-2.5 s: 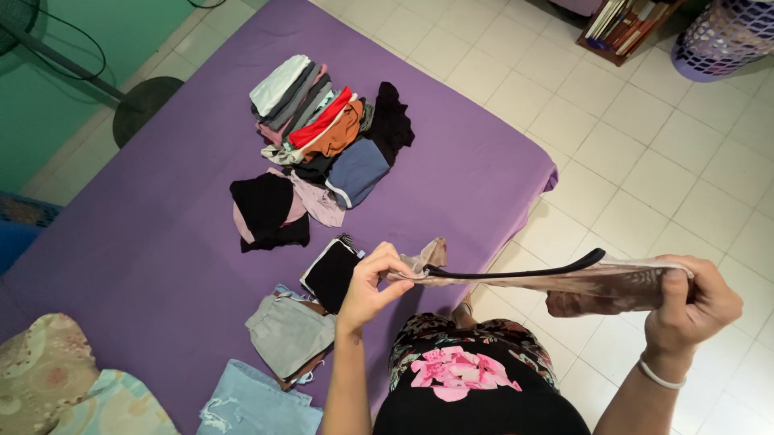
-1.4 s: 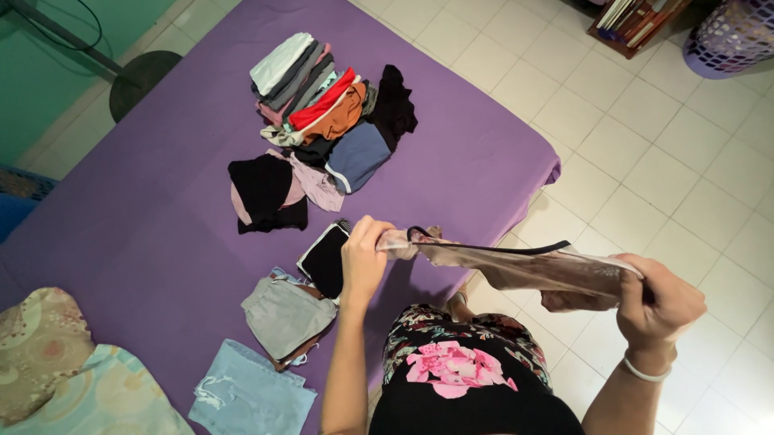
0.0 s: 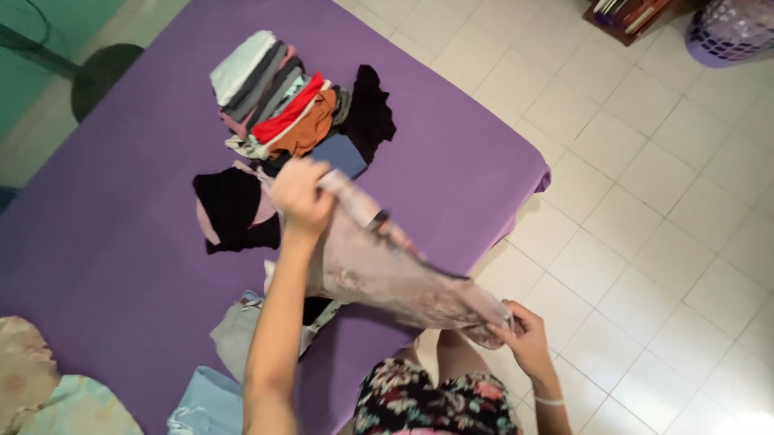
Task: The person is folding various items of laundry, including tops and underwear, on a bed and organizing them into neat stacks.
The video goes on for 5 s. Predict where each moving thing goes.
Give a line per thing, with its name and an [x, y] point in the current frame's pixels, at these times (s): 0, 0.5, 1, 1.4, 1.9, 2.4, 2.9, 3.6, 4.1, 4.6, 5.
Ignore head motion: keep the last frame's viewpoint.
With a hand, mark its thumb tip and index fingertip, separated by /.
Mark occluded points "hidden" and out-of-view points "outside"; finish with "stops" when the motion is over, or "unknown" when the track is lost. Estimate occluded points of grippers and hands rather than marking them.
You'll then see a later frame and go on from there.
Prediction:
sheer pink floral long-sleeve top: [393, 273] [446, 209] [439, 211] [436, 207] [433, 207] [433, 204] [433, 203] [435, 207] [435, 211] [434, 224] [431, 203]
left hand: [323, 176]/[330, 170] [455, 197]/[452, 174] [453, 273]/[456, 252] [470, 271]/[473, 241] [461, 254]/[472, 236] [461, 263]/[473, 241] [460, 256]/[465, 240] [412, 259]/[416, 251] [407, 274]/[413, 268] [396, 289]/[409, 285] [387, 257]/[393, 255]
right hand: [485, 325]/[488, 319] [499, 250]/[499, 252] [479, 270]/[485, 265] [490, 254]/[490, 255] [475, 263]/[477, 269] [469, 274]/[471, 276] [475, 262]/[479, 255] [520, 279]/[514, 284] [508, 307]/[512, 317] [555, 314]/[560, 311] [507, 175]/[522, 155]

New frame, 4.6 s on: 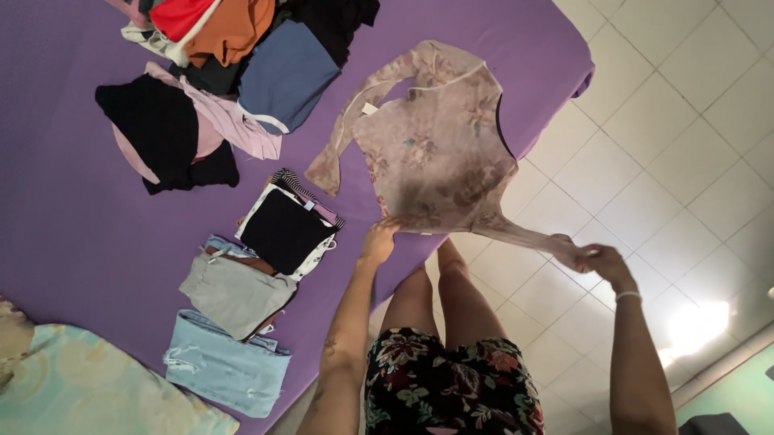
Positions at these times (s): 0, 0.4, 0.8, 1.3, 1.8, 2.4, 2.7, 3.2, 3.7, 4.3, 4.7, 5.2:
sheer pink floral long-sleeve top: [435, 150] [435, 132] [434, 130] [436, 134] [435, 132] [433, 128] [434, 128] [436, 128] [436, 127] [441, 125] [441, 125] [432, 126]
left hand: [390, 231]/[404, 226] [378, 192]/[385, 189] [391, 198]/[381, 191] [378, 196]/[379, 192] [371, 192]/[371, 190] [395, 209]/[395, 188] [408, 205]/[411, 204] [397, 201]/[398, 202] [396, 203]/[398, 204] [394, 231]/[395, 230] [423, 218]/[425, 215] [439, 183]/[457, 182]
right hand: [569, 260]/[574, 254] [552, 104]/[577, 70] [501, 165]/[519, 160] [507, 158]/[513, 156] [518, 148]/[524, 147] [502, 147]/[502, 137] [480, 156]/[475, 157] [471, 167]/[475, 166] [473, 164]/[476, 166] [519, 137]/[534, 124] [523, 132]/[537, 110] [445, 220]/[440, 195]

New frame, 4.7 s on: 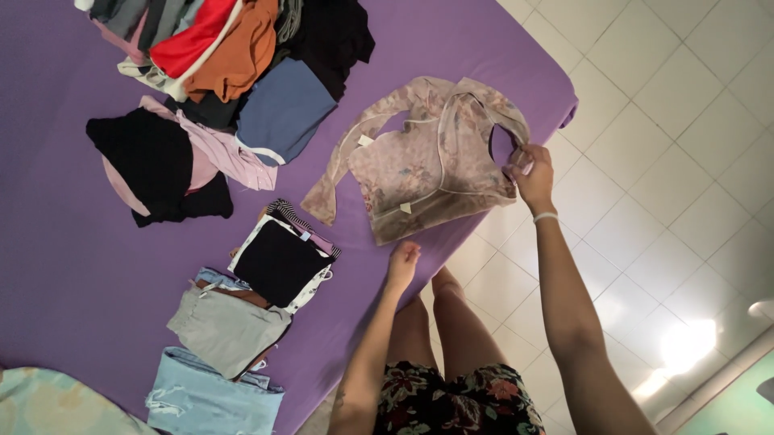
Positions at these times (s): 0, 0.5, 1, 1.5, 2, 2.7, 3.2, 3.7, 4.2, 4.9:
sheer pink floral long-sleeve top: [432, 161] [424, 163] [420, 170] [418, 170] [418, 165] [421, 166] [418, 167] [420, 166] stops
left hand: [416, 250]/[418, 246] [432, 217]/[449, 216] [424, 248]/[417, 210] [407, 250]/[400, 211] [389, 263]/[393, 239] [363, 241]/[363, 228] [336, 227]/[330, 228] [407, 233]/[402, 222] [388, 223]/[379, 220] [379, 221]/[361, 221]
right hand: [510, 168]/[523, 146] [439, 255]/[434, 231] [442, 231]/[427, 203] [455, 184]/[451, 178] [484, 159]/[487, 155] [513, 178]/[513, 174] [491, 203]/[489, 194] [416, 209]/[413, 204] [426, 205]/[431, 200] [477, 193]/[476, 186]

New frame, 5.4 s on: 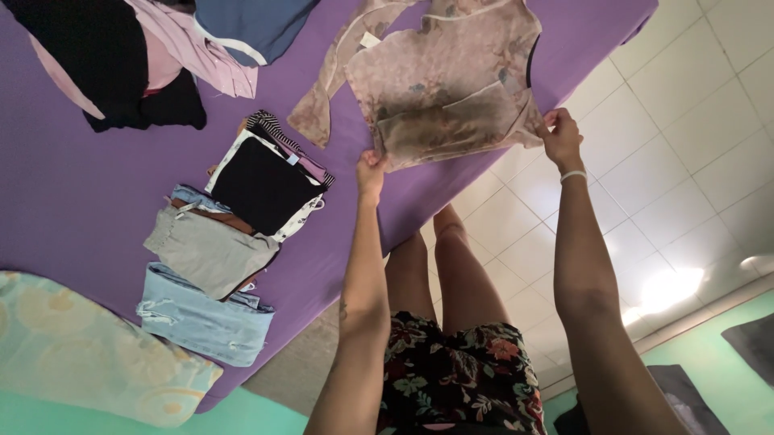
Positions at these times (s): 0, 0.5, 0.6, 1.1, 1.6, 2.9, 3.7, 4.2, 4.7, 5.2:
sheer pink floral long-sleeve top: [445, 82] [448, 89] [446, 89] [452, 100] [455, 113] [451, 127] [455, 126] [461, 131] [457, 131] [455, 125]
left hand: [389, 153]/[381, 154] [364, 95]/[355, 101] [365, 80]/[345, 78] [371, 115]/[359, 112] [367, 125]/[361, 111] [306, 118]/[309, 118] [435, 264]/[435, 258] [467, 278]/[470, 275] [473, 293]/[478, 291] [420, 257]/[427, 251]
right hand: [538, 124]/[545, 118] [544, 37]/[551, 25] [525, 13]/[540, 8] [552, 44]/[554, 34] [554, 62]/[566, 37] [500, 94]/[498, 79] [493, 172]/[487, 144] [480, 197]/[465, 172] [474, 159]/[474, 156] [483, 151]/[484, 142]

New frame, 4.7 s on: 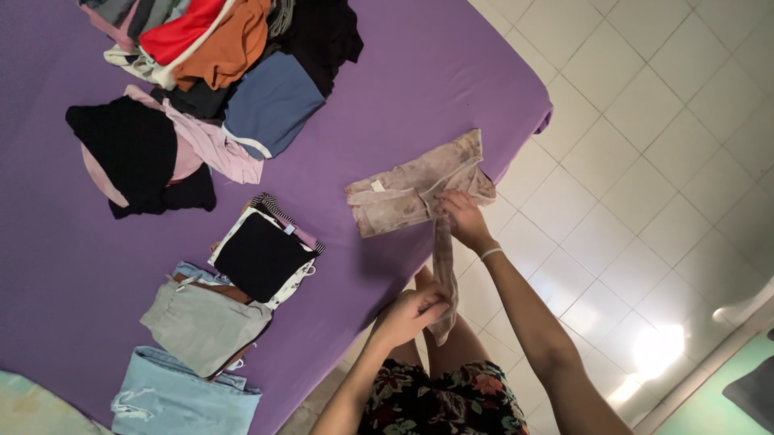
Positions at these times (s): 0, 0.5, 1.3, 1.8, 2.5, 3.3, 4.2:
left hand: [446, 305]/[450, 304] [401, 286]/[406, 280] [375, 286]/[364, 273] [442, 222]/[437, 211] [443, 214]/[435, 210] [373, 255]/[375, 248] [362, 207]/[363, 198]
right hand: [439, 213]/[439, 210] [447, 210]/[446, 202] [444, 203]/[445, 200] [444, 202]/[445, 194] [446, 199]/[448, 194] [448, 189]/[450, 187] [457, 203]/[453, 200]

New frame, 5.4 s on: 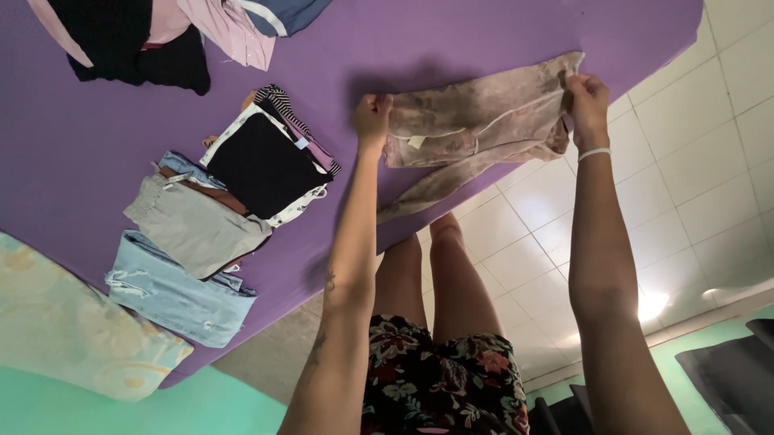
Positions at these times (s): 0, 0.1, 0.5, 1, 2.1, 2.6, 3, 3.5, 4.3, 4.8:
sheer pink floral long-sleeve top: [479, 117] [479, 117] [479, 118] [476, 116] [470, 113] [470, 109] [469, 107] [472, 110] [464, 110] [468, 114]
left hand: [388, 97]/[384, 104] [384, 97]/[373, 94] [377, 104]/[372, 83] [368, 112]/[363, 89] [437, 182]/[436, 173] [441, 182]/[435, 167] [430, 185]/[422, 182] [397, 186]/[392, 172] [372, 87]/[360, 89] [362, 103]/[360, 104]
right hand: [569, 76]/[570, 80] [561, 73]/[565, 86] [580, 67]/[581, 77] [587, 74]/[580, 92] [492, 147]/[493, 142] [506, 131]/[509, 128] [520, 113]/[518, 114] [534, 102]/[534, 99] [520, 70]/[522, 71] [367, 175]/[376, 149]

